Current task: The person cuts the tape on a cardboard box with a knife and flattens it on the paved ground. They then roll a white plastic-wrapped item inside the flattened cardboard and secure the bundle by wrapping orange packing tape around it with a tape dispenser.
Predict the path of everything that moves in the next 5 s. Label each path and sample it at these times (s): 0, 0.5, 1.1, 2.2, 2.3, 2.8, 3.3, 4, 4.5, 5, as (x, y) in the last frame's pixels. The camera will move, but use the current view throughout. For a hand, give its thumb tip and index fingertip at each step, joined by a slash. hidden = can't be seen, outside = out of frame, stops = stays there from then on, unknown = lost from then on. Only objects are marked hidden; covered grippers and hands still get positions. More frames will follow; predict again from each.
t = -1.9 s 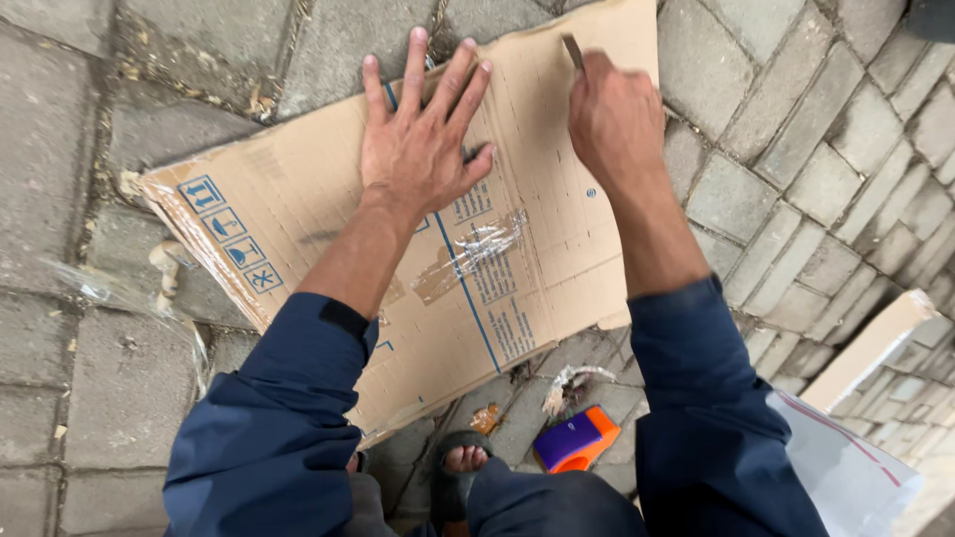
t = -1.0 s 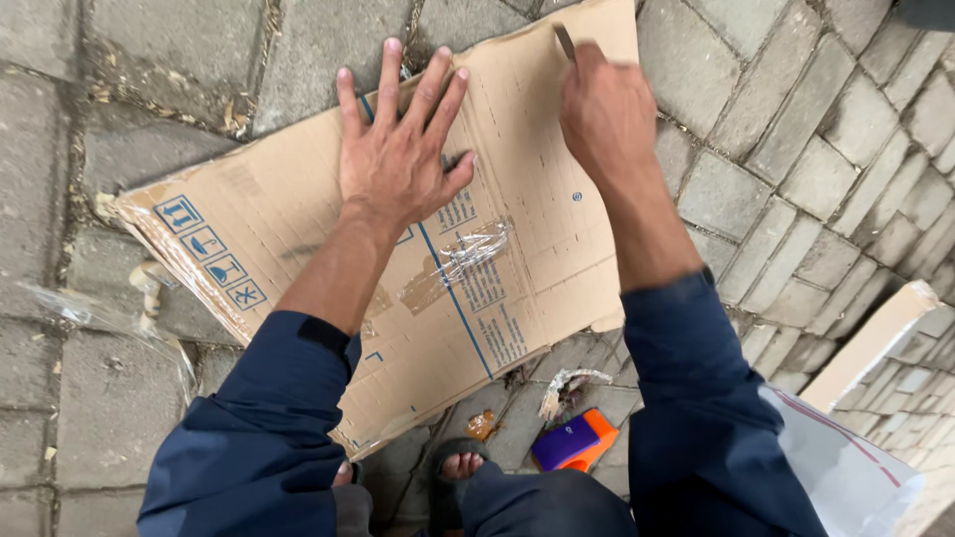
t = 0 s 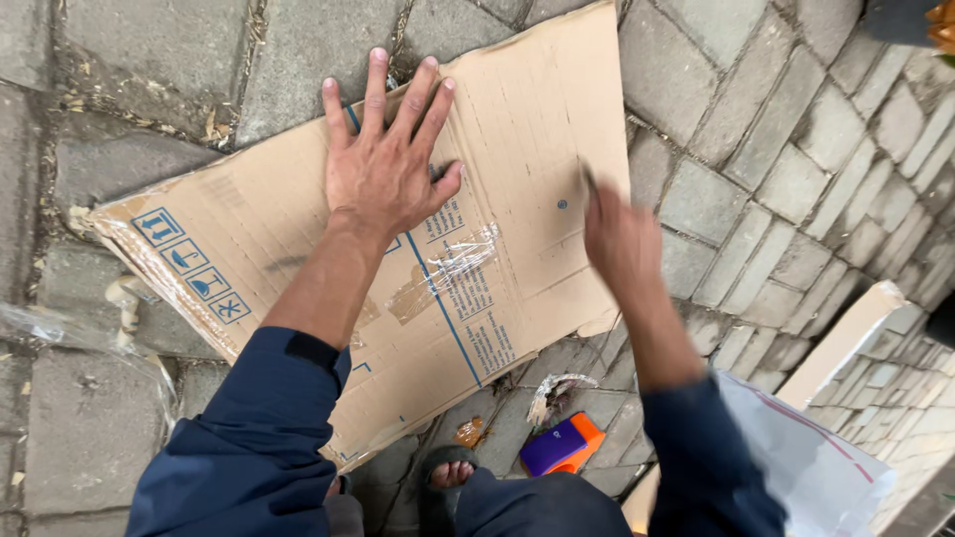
flattened cardboard box: (410, 251) (410, 246) (413, 245) (419, 245) (416, 247) (417, 248) (414, 256) (433, 215) (441, 244) (477, 225)
knife with wooden handle: (592, 185) (612, 117) (649, 351) (648, 141) (617, 45) (655, 346) (565, 263) (613, 460) (605, 485) (605, 485)
left hand: (458, 169)/(446, 83) (457, 164)/(444, 77) (457, 167)/(444, 82) (457, 166)/(446, 81) (458, 166)/(446, 81) (461, 171)/(448, 83) (458, 167)/(445, 81) (250, 188)/(164, 109) (168, 215)/(129, 223) (365, 368)/(345, 318)
right hand: (589, 194)/(595, 190) (608, 134)/(611, 126) (642, 343)/(647, 339) (645, 162)/(649, 141) (611, 60)/(614, 57) (648, 331)/(652, 326) (565, 270)/(571, 257) (606, 450)/(618, 441) (392, 454)/(433, 398) (475, 383)/(460, 352)

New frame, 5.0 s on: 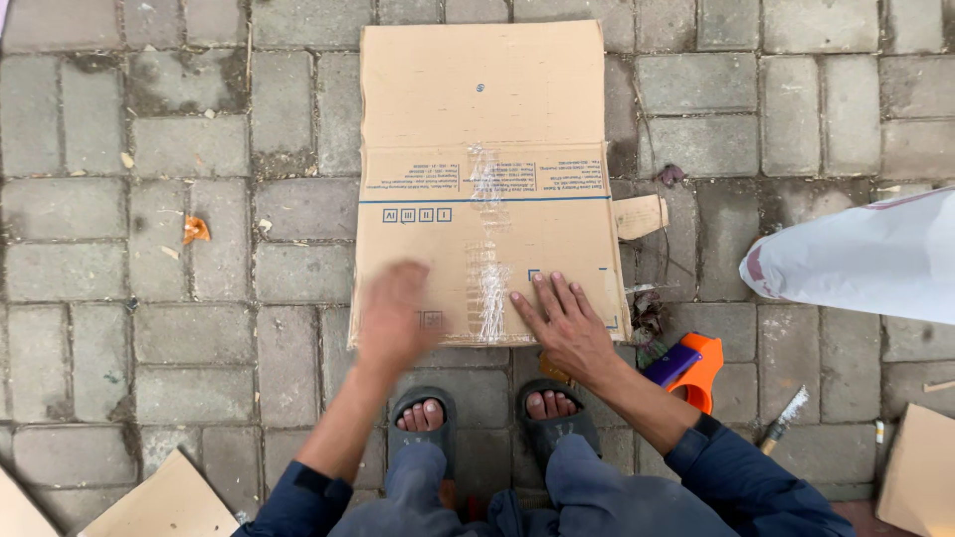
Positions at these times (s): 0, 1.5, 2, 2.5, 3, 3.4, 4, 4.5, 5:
flattened cardboard box: (483, 186) (486, 193) (487, 214) (492, 212) (493, 221) (492, 243) (488, 230) (487, 230) (486, 206)
left hand: (438, 309)/(406, 263) (483, 325)/(491, 318) (417, 349)/(417, 331) (432, 353)/(436, 342) (451, 357)/(455, 340) (458, 358)/(464, 342) (447, 336)/(453, 338) (453, 328)/(455, 328) (454, 323)/(459, 321)
right hand: (547, 324)/(515, 291) (537, 351)/(529, 324) (503, 337)/(496, 323) (502, 342)/(495, 326) (502, 344)/(495, 327) (505, 352)/(496, 333) (543, 338)/(550, 330) (589, 344)/(573, 333) (501, 348)/(508, 319)

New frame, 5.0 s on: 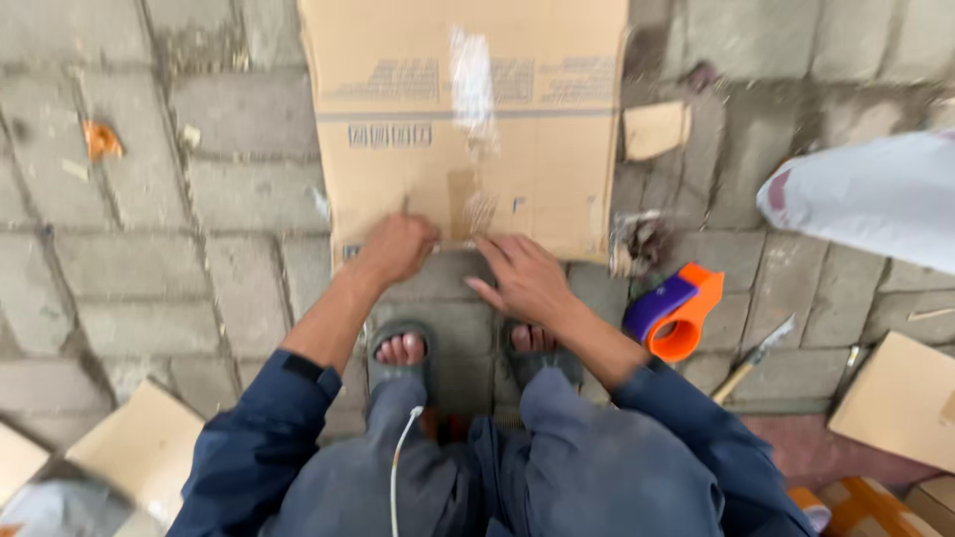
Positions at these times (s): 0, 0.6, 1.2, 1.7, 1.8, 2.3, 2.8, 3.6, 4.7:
flattened cardboard box: (469, 104) (481, 120) (472, 99) (474, 85) (474, 88) (456, 74) (454, 75) (442, 45) (441, 38)
left hand: (433, 244)/(438, 242) (384, 270)/(389, 264) (412, 257)/(377, 251) (400, 217)/(373, 240) (396, 220)/(366, 247) (470, 261)/(451, 197) (247, 277)/(249, 262) (407, 206)/(411, 178) (456, 207)/(412, 186)
right hand: (485, 275)/(493, 243) (453, 263)/(477, 255) (440, 259)/(473, 240) (495, 256)/(498, 224) (527, 243)/(532, 218) (544, 211)/(540, 193) (540, 202)/(540, 195) (542, 203)/(556, 175) (512, 196)/(563, 150)

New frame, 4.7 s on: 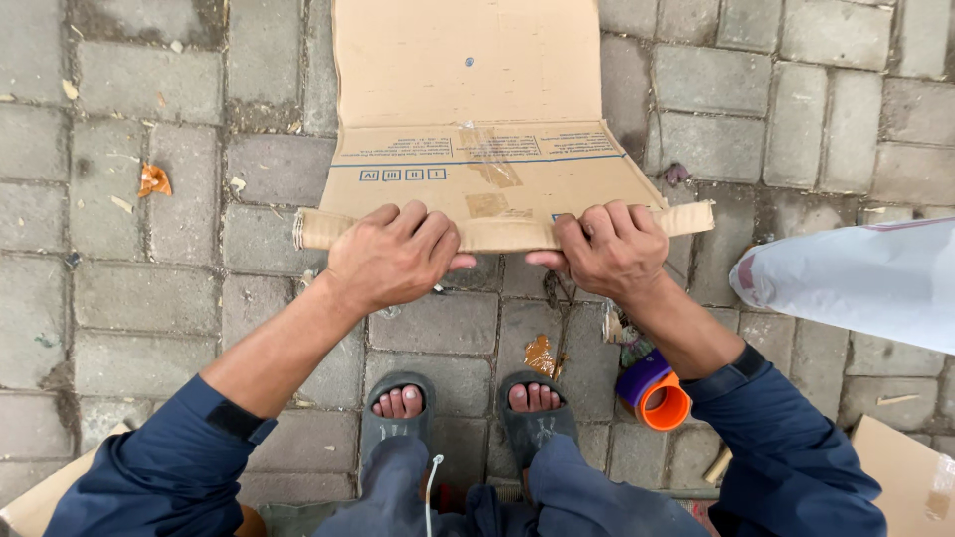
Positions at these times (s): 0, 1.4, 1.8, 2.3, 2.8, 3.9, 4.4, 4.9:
flattened cardboard box: (477, 127) (473, 126) (479, 157) (487, 198) (484, 200) (487, 230) (485, 206) (483, 154)
left hand: (475, 261)/(439, 240) (504, 249)/(465, 233) (495, 299)/(468, 292) (492, 315)/(470, 306) (494, 328)/(466, 321) (502, 338)/(463, 340) (498, 324)/(468, 323) (497, 282)/(471, 291)
right hand: (524, 255)/(569, 221) (521, 260)/(565, 215) (499, 295)/(543, 280) (491, 290)/(514, 290) (522, 319)/(553, 315) (523, 344)/(536, 335) (525, 321)/(546, 312) (508, 303)/(530, 271)

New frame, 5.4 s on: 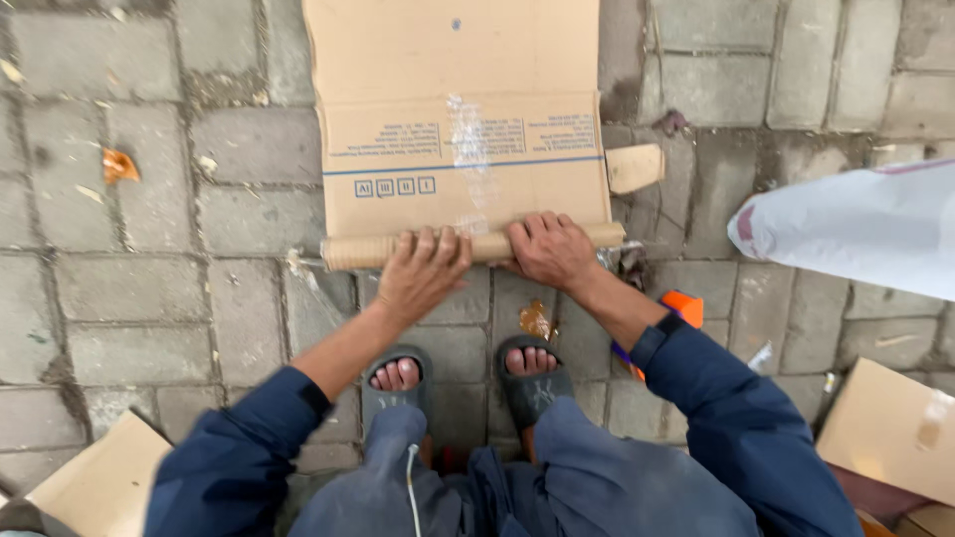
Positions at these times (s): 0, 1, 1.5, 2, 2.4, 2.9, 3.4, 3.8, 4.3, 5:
flattened cardboard box: (463, 116) (475, 120) (480, 147) (473, 139) (471, 121) (466, 108) (473, 120) (474, 111) (475, 111) (483, 158)
left hand: (463, 264)/(461, 231) (436, 258)/(435, 253) (452, 281)/(451, 254) (437, 245)/(402, 241) (438, 243)/(411, 237) (433, 231)/(412, 214) (472, 264)/(444, 232) (457, 238)/(454, 211) (434, 243)/(437, 233) (445, 294)/(443, 272)
right hand: (494, 261)/(515, 231) (485, 269)/(514, 251) (483, 275)/(513, 253) (473, 256)/(514, 237) (476, 253)/(508, 231) (461, 249)/(501, 215) (514, 248)/(552, 222) (511, 249)/(545, 208) (548, 227)/(544, 212) (527, 285)/(541, 249)

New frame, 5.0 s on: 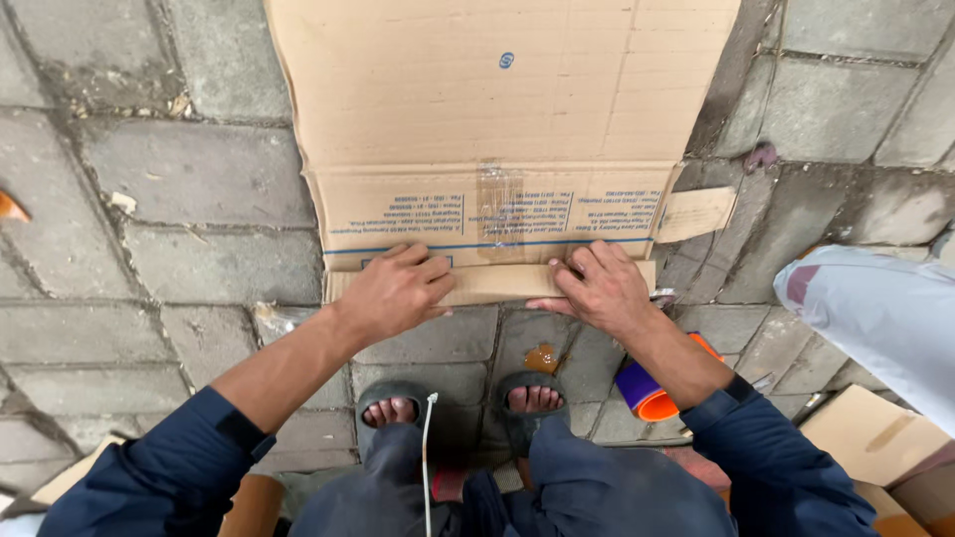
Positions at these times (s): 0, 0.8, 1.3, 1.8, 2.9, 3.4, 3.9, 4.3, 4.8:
flattened cardboard box: (495, 137) (500, 139) (496, 113) (495, 69) (489, 153) (493, 155) (493, 144) (492, 168) (504, 218)
left hand: (442, 316)/(440, 290) (474, 284)/(431, 287) (456, 225)/(429, 242) (445, 194)/(428, 179) (478, 266)/(438, 234) (475, 234)/(440, 222) (499, 256)/(450, 214) (496, 265)/(456, 236) (498, 302)/(460, 283)
right hand: (536, 304)/(557, 266) (536, 266)/(565, 275) (521, 265)/(557, 241) (537, 225)/(549, 192) (494, 273)/(547, 219) (492, 275)/(543, 239) (493, 246)/(552, 219) (508, 256)/(549, 227) (511, 320)/(551, 249)

